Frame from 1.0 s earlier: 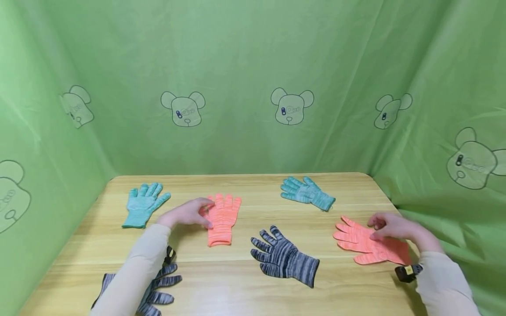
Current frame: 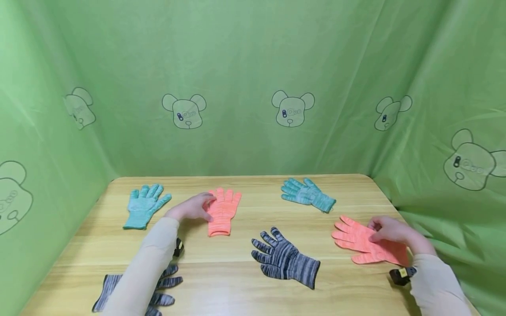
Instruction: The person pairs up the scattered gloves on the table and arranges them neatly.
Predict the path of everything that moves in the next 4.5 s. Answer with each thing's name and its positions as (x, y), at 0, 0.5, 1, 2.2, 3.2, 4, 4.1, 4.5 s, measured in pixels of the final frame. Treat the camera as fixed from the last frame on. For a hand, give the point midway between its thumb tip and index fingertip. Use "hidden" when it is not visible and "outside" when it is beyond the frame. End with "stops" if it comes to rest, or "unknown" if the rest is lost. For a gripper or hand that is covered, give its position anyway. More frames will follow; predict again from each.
orange knit glove: (369, 242) (366, 240) (362, 238) (350, 224) hidden (328, 205) (327, 205) (321, 202)
right hand: (380, 235) (377, 233) (373, 231) (366, 216) unknown

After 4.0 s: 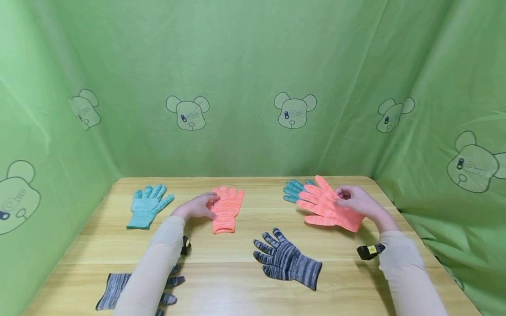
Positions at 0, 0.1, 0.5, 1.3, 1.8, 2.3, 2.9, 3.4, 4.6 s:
orange knit glove: (330, 206) (329, 206) (323, 203) (310, 199) (302, 197) (294, 194) (283, 191) (274, 188) (259, 183)
left hand: (231, 206) (231, 206) (231, 206) (231, 205) (232, 206) (232, 206) (232, 206) (233, 201) (236, 192)
right hand: (346, 200) (344, 200) (338, 197) (325, 194) (318, 192) (310, 189) (300, 186) (292, 184) (278, 179)

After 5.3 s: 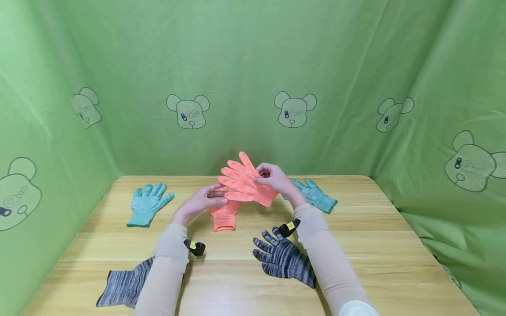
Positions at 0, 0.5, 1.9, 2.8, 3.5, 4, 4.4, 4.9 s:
orange knit glove: (248, 182) (243, 183) (231, 188) (223, 197) (223, 201) (224, 203) stops
left hand: (239, 191) (238, 195) (224, 188) (217, 186) (217, 190) stops
right hand: (267, 178) (262, 179) (254, 185) (248, 194) (249, 198) (250, 199) stops

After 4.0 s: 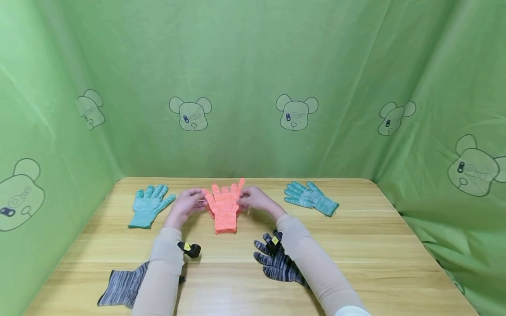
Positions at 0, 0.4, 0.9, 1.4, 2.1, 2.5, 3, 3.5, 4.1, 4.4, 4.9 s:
right hand: (251, 201) (251, 201) (252, 204) (251, 206) (252, 208) (253, 208) (255, 206) (254, 200) (253, 203) (254, 202) (254, 191)

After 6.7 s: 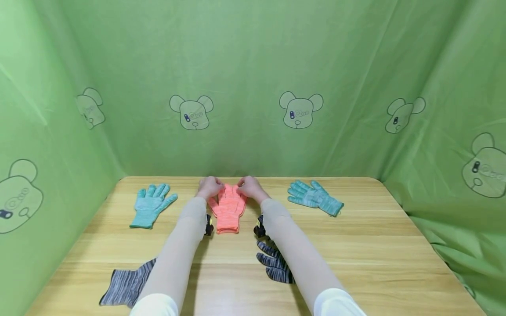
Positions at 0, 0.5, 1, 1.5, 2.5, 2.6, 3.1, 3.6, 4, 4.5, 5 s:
left hand: (236, 186) (241, 185) (242, 186) (239, 188) (239, 184) (238, 184) (237, 182) (234, 180) (231, 181) (228, 184) (221, 184)
right hand: (250, 187) (251, 187) (254, 187) (257, 190) (258, 185) (259, 185) (263, 184) (269, 184) (272, 185) (278, 187) (287, 187)

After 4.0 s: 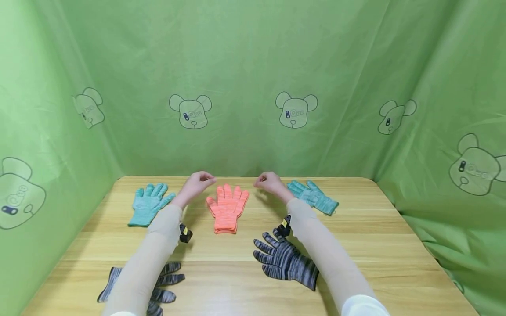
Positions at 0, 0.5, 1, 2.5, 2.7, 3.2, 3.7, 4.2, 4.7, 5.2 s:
teal knit glove: (312, 197) (312, 197) (312, 197) (312, 197) (312, 197) (312, 197) (308, 197) (306, 195) (304, 196) (299, 197)
left hand: (228, 179) (225, 182) (218, 182) (177, 185) (174, 186) (168, 190) (166, 196) (165, 201) (164, 204) (164, 205)
right hand: (268, 184) (274, 186) (282, 186) (320, 188) (324, 190) (328, 193) (328, 196) (328, 199) (325, 200) (319, 202)

